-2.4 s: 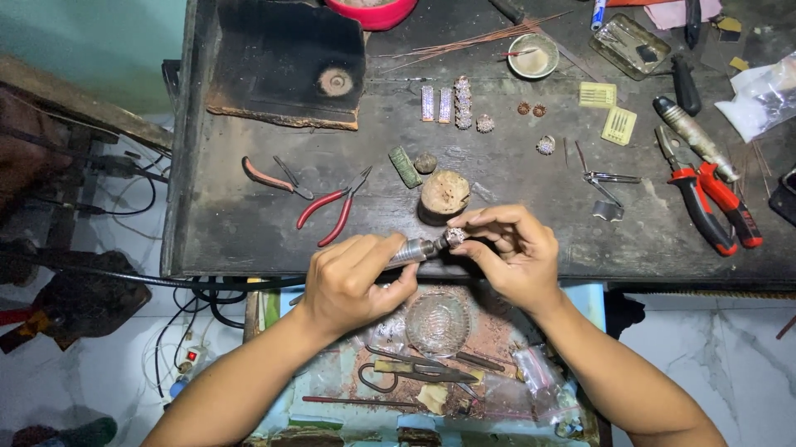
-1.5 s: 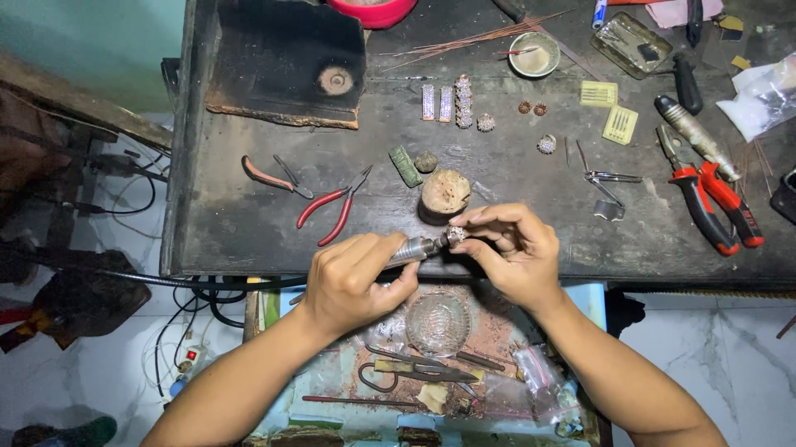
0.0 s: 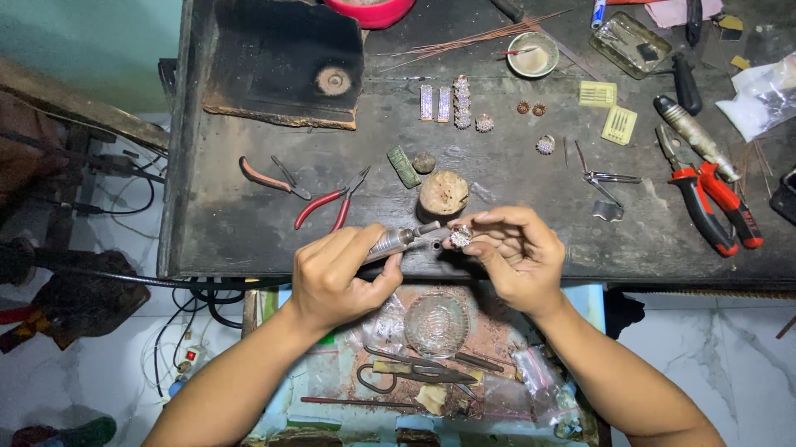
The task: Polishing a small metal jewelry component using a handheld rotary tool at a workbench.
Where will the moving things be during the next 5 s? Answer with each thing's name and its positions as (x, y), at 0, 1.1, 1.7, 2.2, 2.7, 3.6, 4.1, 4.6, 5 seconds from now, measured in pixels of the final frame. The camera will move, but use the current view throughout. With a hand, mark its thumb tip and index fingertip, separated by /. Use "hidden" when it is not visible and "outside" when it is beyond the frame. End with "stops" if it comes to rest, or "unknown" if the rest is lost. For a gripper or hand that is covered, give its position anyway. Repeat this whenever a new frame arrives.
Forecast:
silver rotary tool handpiece with black cable: (388, 243) (403, 255) stops
left hand: (398, 250)/(385, 238) (412, 265)/(400, 246) (418, 265)/(406, 248) (414, 258)/(403, 245) (415, 261)/(404, 246) (406, 260)/(395, 247) (414, 265)/(403, 252) (412, 265)/(403, 251) (407, 266)/(398, 251)
right hand: (474, 243)/(484, 219) (467, 243)/(480, 239) (459, 245)/(477, 250) (456, 245)/(474, 251) (455, 248)/(473, 253) (460, 245)/(479, 251) stops

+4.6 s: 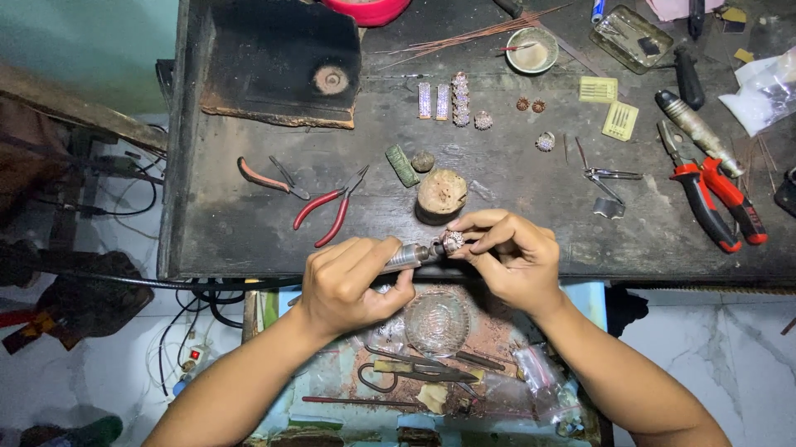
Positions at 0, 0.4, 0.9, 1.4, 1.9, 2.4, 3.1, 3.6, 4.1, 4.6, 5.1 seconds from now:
silver rotary tool handpiece with black cable: (402, 257) (399, 256) (398, 253) (386, 242) (395, 223) (364, 212) (387, 233) (405, 247) stops
studded copper-colored ring: (453, 241) (454, 238) (452, 239) (459, 229) (470, 217) (473, 221) (469, 225) (460, 226) stops
left hand: (409, 264)/(400, 251) (405, 266)/(395, 251) (406, 262)/(395, 248) (398, 250)/(387, 236) (400, 239)/(392, 218) (370, 228)/(358, 212) (398, 249)/(388, 223) (415, 259)/(407, 234) stops
right hand: (454, 246)/(475, 250) (456, 242)/(478, 249) (456, 246)/(478, 250) (466, 235)/(480, 219) (483, 219)/(489, 201) (490, 219)/(490, 198) (466, 232)/(470, 206) stops

